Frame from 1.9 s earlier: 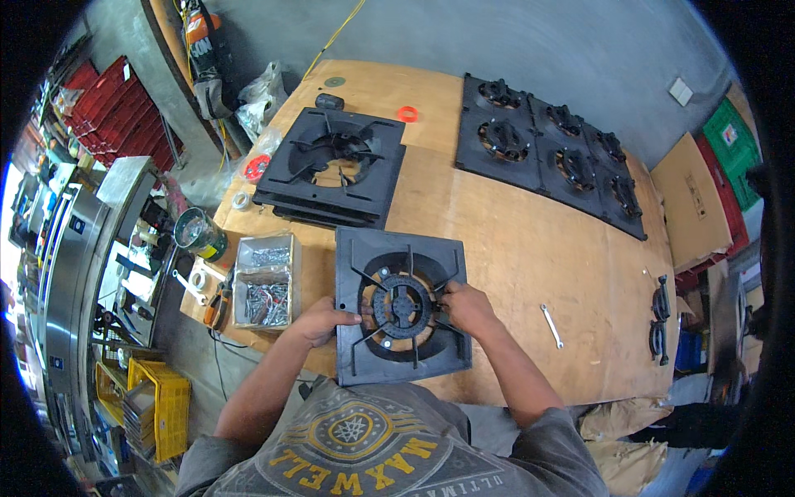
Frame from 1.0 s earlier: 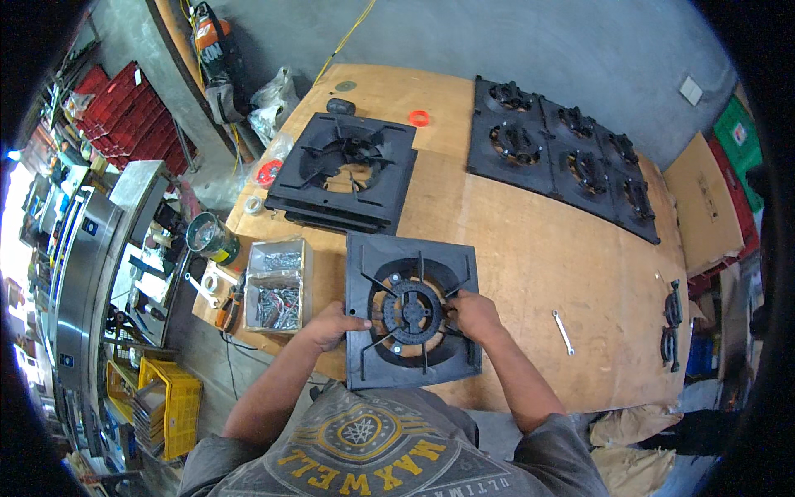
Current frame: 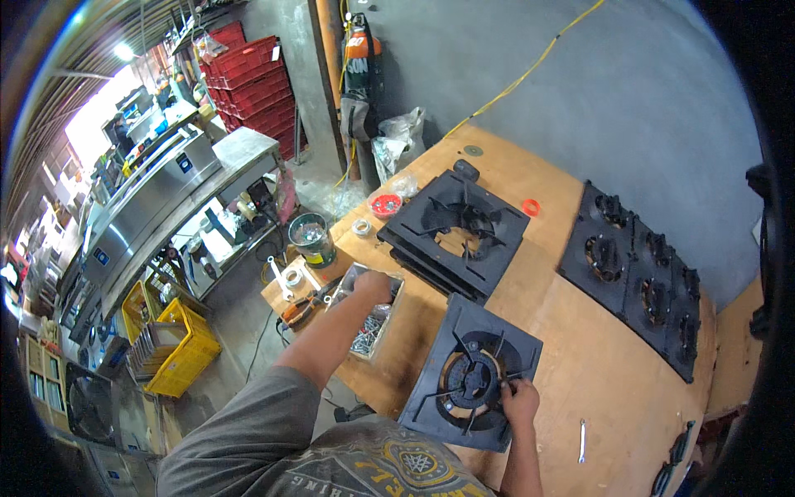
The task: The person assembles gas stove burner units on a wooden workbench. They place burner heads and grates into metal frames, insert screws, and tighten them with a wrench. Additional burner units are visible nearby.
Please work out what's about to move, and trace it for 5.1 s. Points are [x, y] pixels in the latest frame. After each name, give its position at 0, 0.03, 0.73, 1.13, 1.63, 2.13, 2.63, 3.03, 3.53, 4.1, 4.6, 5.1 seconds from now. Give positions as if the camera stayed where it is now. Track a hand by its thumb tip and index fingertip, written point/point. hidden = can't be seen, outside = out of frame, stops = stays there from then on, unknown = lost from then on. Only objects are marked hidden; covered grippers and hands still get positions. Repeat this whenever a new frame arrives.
left hand: [385, 297]/[380, 290] [384, 296]/[380, 289] [384, 292]/[380, 287] [384, 287]/[382, 281] [382, 291]/[381, 286] [381, 289]/[380, 285] [382, 287]/[381, 283] [383, 290]/[380, 286] [384, 293]/[383, 288] [389, 298]/[385, 292] [395, 377]/[395, 373] unknown
right hand: [504, 386]/[511, 384] [504, 385]/[511, 384] [506, 378]/[513, 378] [507, 377]/[514, 377] [507, 377]/[513, 377] [507, 376]/[513, 377] [507, 376]/[513, 377] [509, 377]/[514, 378] [509, 377]/[513, 377] [506, 378]/[512, 378] [497, 390]/[501, 385] [447, 404]/[459, 397]

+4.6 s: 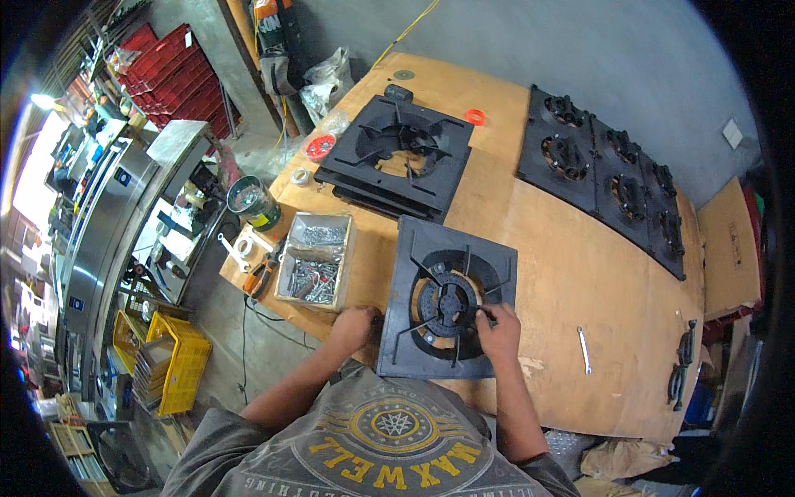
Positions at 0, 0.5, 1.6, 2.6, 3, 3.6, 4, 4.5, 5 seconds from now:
right hand: [481, 315]/[484, 308] [432, 340]/[443, 330] [429, 338]/[446, 336] [430, 338]/[447, 334] [430, 338]/[446, 335] [429, 338]/[445, 335] [430, 339]/[447, 335] stops

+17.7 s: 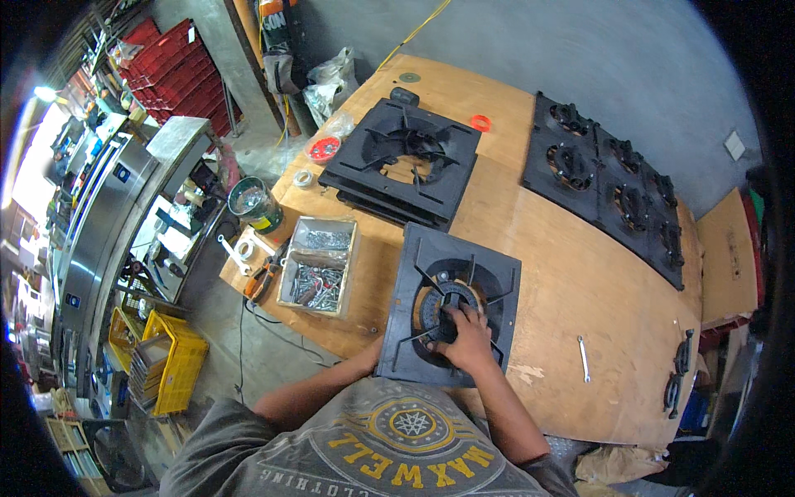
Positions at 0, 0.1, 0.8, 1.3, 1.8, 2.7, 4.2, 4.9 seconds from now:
black square stove frame with burner head: [451, 308] [450, 308] [450, 308] [442, 310] [453, 310] [427, 304] stops
right hand: [434, 345]/[451, 309] [441, 344]/[455, 315] [497, 338]/[504, 330] [501, 340]/[505, 332] [513, 346]/[513, 342] [456, 359]/[465, 342] [470, 310]/[463, 307] [470, 308]/[457, 304]

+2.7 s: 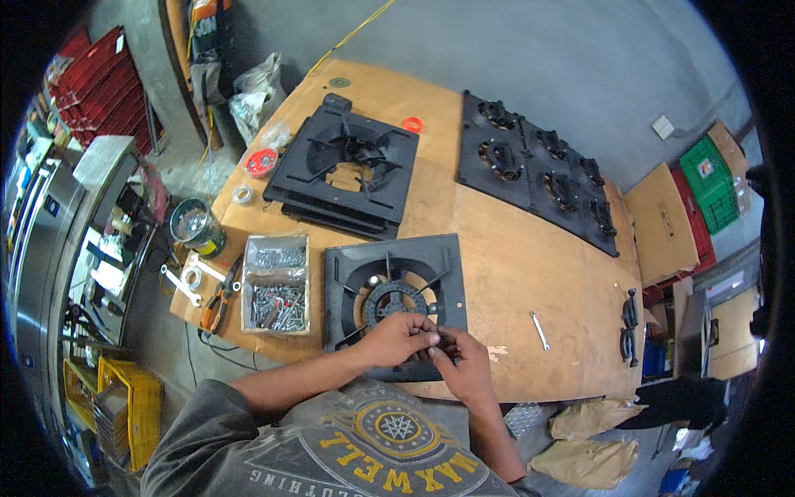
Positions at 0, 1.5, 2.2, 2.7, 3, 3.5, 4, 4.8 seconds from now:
left hand: [435, 338]/[434, 341] [409, 339]/[425, 310] stops
right hand: [434, 353]/[438, 335] [426, 305]/[419, 303] [426, 303]/[413, 302] [423, 299]/[408, 304] [425, 300]/[410, 305] [431, 298]/[412, 301] [429, 298]/[412, 302] [421, 301]/[406, 306]

